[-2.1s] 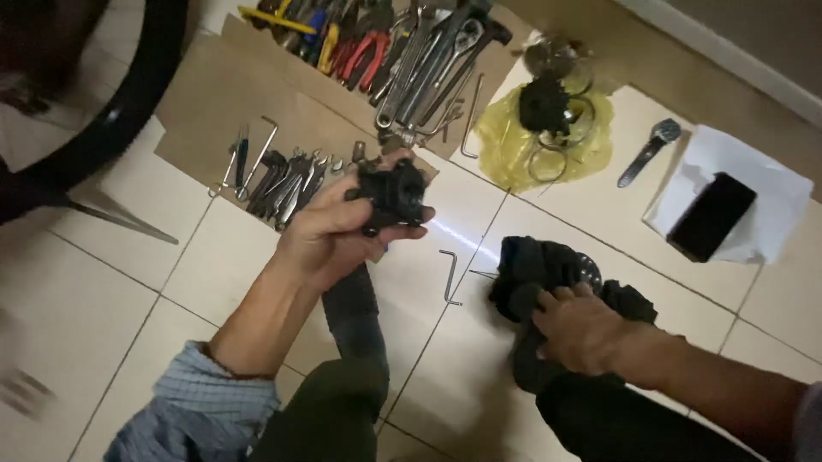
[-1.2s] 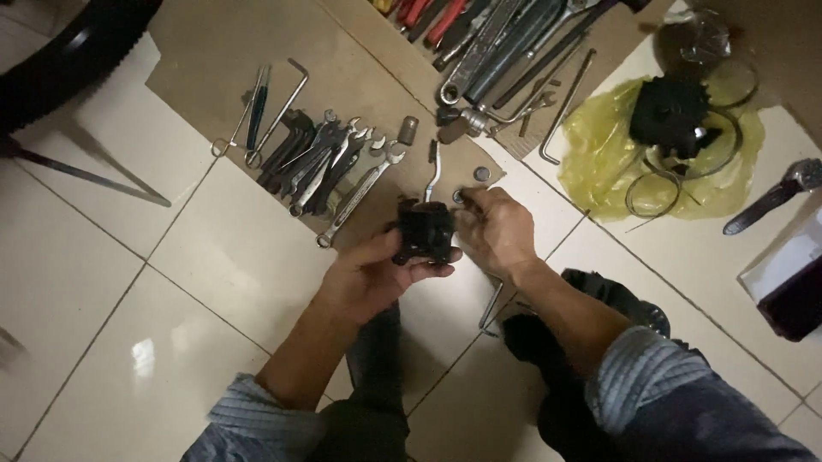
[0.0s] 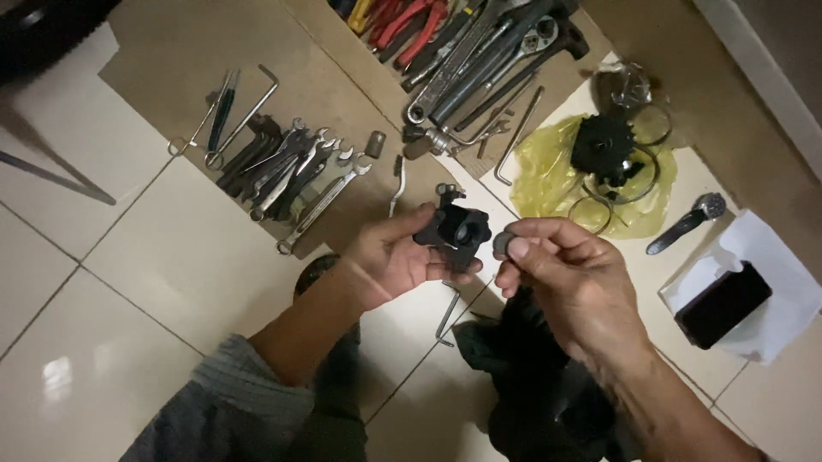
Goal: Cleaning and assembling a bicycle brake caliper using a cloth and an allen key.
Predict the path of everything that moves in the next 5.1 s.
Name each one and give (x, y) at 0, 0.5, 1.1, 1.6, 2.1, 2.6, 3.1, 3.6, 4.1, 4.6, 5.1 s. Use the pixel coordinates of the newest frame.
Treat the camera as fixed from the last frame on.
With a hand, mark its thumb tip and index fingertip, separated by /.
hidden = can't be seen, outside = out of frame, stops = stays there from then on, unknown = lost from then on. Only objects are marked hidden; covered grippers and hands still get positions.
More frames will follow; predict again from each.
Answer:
black brake caliper: (456, 231) (463, 235) (469, 235) (469, 235) (469, 237) (476, 244) (474, 245) (477, 240) (483, 220) (478, 224) (483, 229)
small round brake pad: (503, 241) (513, 241) (515, 243) (521, 237) (518, 241) (498, 252) (494, 245) hidden hidden hidden hidden
left hand: (429, 203)/(473, 214) (434, 205)/(478, 220) (441, 211)/(485, 224) (444, 215)/(484, 221) (442, 214)/(484, 225) (456, 226)/(488, 236) (451, 221)/(487, 235) (457, 236)/(487, 230) (481, 250)/(483, 190) (490, 263)/(468, 184) (491, 268)/(476, 192)
right hand: (513, 243)/(507, 230) (522, 248)/(519, 229) (524, 248)/(525, 231) (531, 247)/(522, 221) (527, 247)/(533, 229) (507, 257)/(505, 245) (511, 249)/(505, 245) (502, 280)/(493, 248) (490, 290)/(514, 235) (494, 294)/(499, 233) (509, 264)/(517, 226)

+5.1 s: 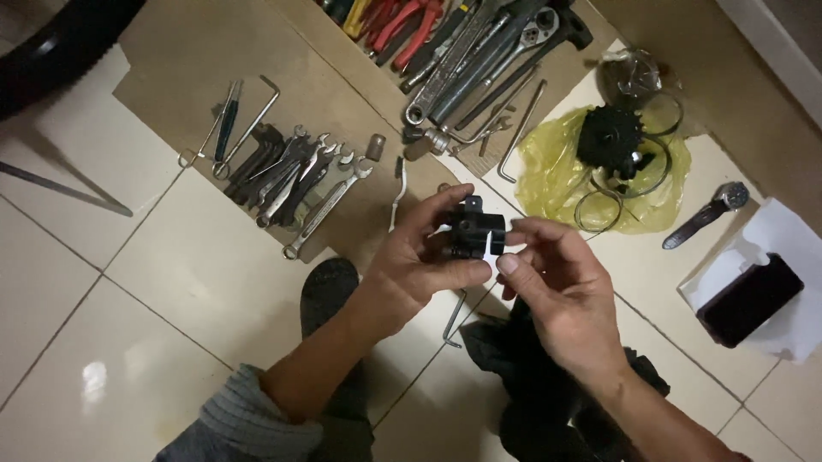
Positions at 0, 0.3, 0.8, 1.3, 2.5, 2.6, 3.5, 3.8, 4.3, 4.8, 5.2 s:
black brake caliper: (475, 231) (481, 238) (413, 227) (387, 224) (450, 232) (455, 233) (464, 235) (471, 237) (483, 244) (491, 252) (493, 254)
round metal threaded cap: (443, 187) (443, 187) (443, 187) (444, 191) (554, 238) (555, 241) (580, 236) (564, 238) (532, 246) (522, 259) (522, 259)
left hand: (483, 271)/(469, 194) (492, 277)/(482, 207) (382, 214)/(409, 212) (354, 207)/(389, 216) (427, 209)/(455, 211) (435, 209)/(463, 213) (444, 216)/(472, 213) (451, 219)/(481, 220) (469, 263)/(478, 220) (476, 274)/(486, 227) (484, 273)/(488, 227)
right hand: (504, 265)/(512, 226) (500, 275)/(501, 223) (511, 228)/(521, 211) (444, 203)/(448, 180) (573, 253)/(541, 222) (576, 253)/(543, 224) (601, 244)/(580, 229) (586, 255)/(576, 241) (538, 264)/(538, 229) (519, 273)/(525, 242) (521, 273)/(523, 245)

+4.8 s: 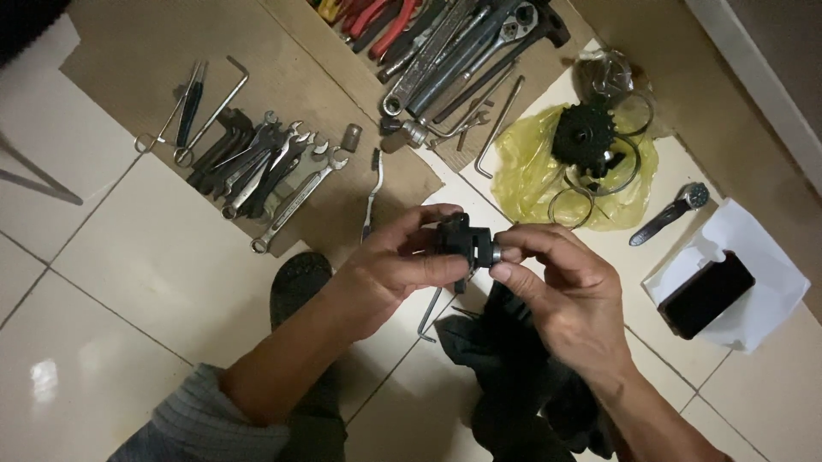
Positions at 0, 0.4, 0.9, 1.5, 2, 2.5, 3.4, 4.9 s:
left hand: (449, 269)/(461, 221) (458, 268)/(463, 221) (460, 275)/(465, 223) (465, 284)/(464, 221) (465, 281)/(463, 221) (471, 288)/(467, 217) (474, 294)/(466, 210) (475, 273)/(476, 235)
right hand: (492, 268)/(499, 236) (495, 268)/(497, 240) (494, 270)/(497, 244) (494, 272)/(496, 250) (500, 275)/(499, 254) (502, 269)/(500, 252) (507, 268)/(501, 249) (512, 273)/(511, 258)

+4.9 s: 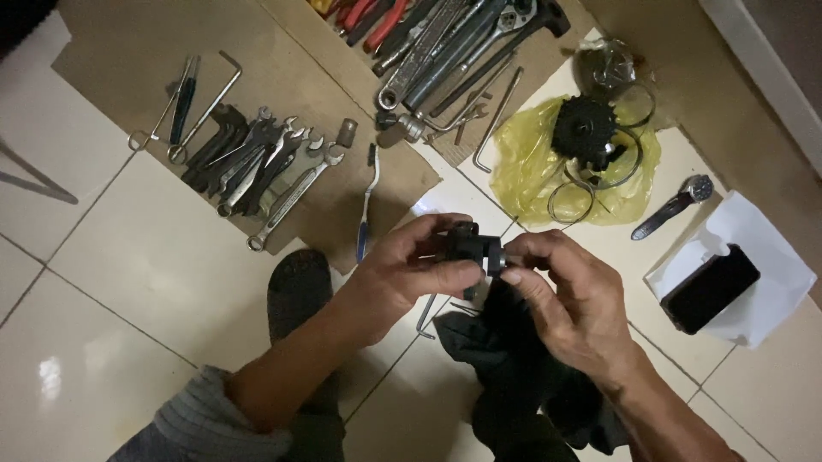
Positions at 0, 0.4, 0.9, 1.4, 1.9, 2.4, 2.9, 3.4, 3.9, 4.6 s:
black brake caliper: (471, 250) (474, 251) (471, 255) (472, 254) (472, 261) (469, 257) (467, 265) (469, 256) (414, 217) (409, 213)
round metal threaded cap: (501, 258) (506, 257) (496, 260) (501, 261) (496, 266) (498, 267) (491, 271) (495, 262) (436, 216) (432, 211)
Z-shaped allen key: (426, 309) (426, 309) (426, 309) (426, 309) (426, 309) (426, 309) (426, 309) (426, 309) (426, 309) (416, 277)
left hand: (471, 271)/(473, 232) (477, 298)/(476, 215) (466, 249)/(472, 241) (480, 291)/(471, 225) (458, 264)/(456, 237) (472, 299)/(471, 225) (467, 253)/(476, 260) (467, 271)/(467, 240) (402, 206)/(415, 206) (399, 197)/(410, 205)
right hand: (509, 271)/(509, 256) (509, 269)/(503, 256) (508, 286)/(514, 246) (508, 278)/(501, 261) (500, 286)/(501, 259) (500, 278)/(496, 265) (497, 286)/(496, 270) (498, 278)/(499, 261) (430, 292)/(427, 290) (439, 290)/(437, 285)

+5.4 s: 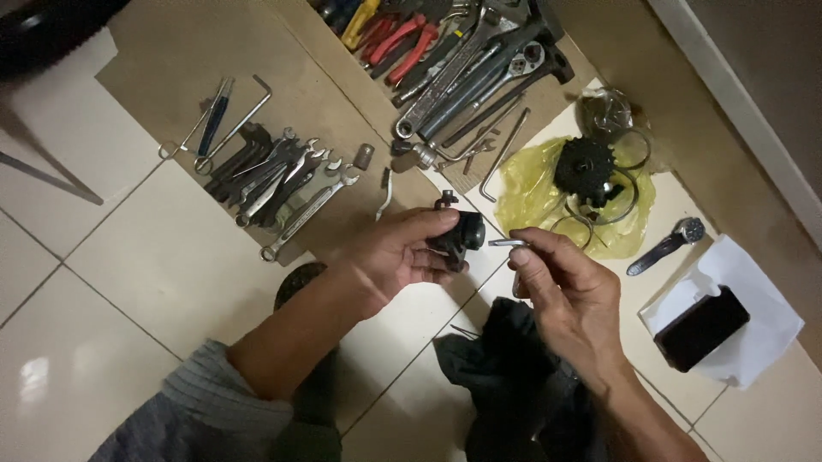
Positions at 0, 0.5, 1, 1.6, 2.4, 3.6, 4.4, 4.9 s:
black brake caliper: (457, 232) (454, 234) (455, 238) (460, 240) (464, 235) (471, 246) (464, 255) (466, 247)
round metal threaded cap: (479, 232) (476, 233) (477, 239) (483, 244) (493, 240) (499, 255) (486, 264) hidden
Z-shaped allen key: (518, 263) (505, 242) (503, 245) (505, 247) (521, 303) (552, 209) (532, 234) (516, 308)
left hand: (460, 218)/(457, 226) (456, 215)/(454, 225) (456, 216)/(463, 237) (462, 224)/(461, 233) (467, 250)/(461, 210) (478, 283)/(468, 213) (449, 263)/(458, 251) (471, 286)/(464, 208)
right hand: (517, 253)/(512, 234) (505, 243)/(503, 232) (505, 250)/(503, 244) (510, 248)/(505, 251) (534, 249)/(518, 243) (529, 244)/(523, 245) (514, 279)/(521, 241) (516, 260)/(508, 260)

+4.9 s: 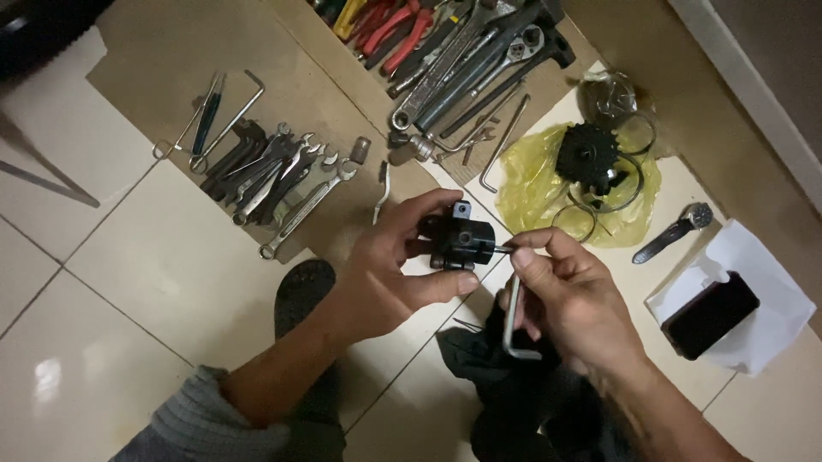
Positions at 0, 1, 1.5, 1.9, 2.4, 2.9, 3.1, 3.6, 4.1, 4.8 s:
black brake caliper: (462, 240) (462, 253) (462, 254) (459, 260) (465, 247) (460, 248) (459, 256) (469, 259) (469, 251) (465, 244)
Z-shaped allen key: (512, 304) (550, 222) (525, 228) (521, 241) (506, 297) (535, 304) (527, 295) (552, 226) (520, 236) (501, 283)
left hand: (469, 280)/(460, 200) (472, 286)/(475, 228) (470, 276)/(477, 238) (434, 294)/(445, 239) (473, 283)/(480, 231) (437, 282)/(447, 228) (456, 244)/(469, 241) (480, 296)/(486, 243) (476, 262)/(483, 239) (483, 268)/(481, 232)
right hand: (516, 252)/(508, 252) (541, 236)/(548, 228) (535, 234)/(522, 223) (519, 265)/(514, 241) (516, 271)/(511, 273) (542, 275)/(517, 257) (535, 291)/(515, 258) (543, 248)/(546, 245) (533, 252)/(513, 235) (516, 264)/(507, 263)

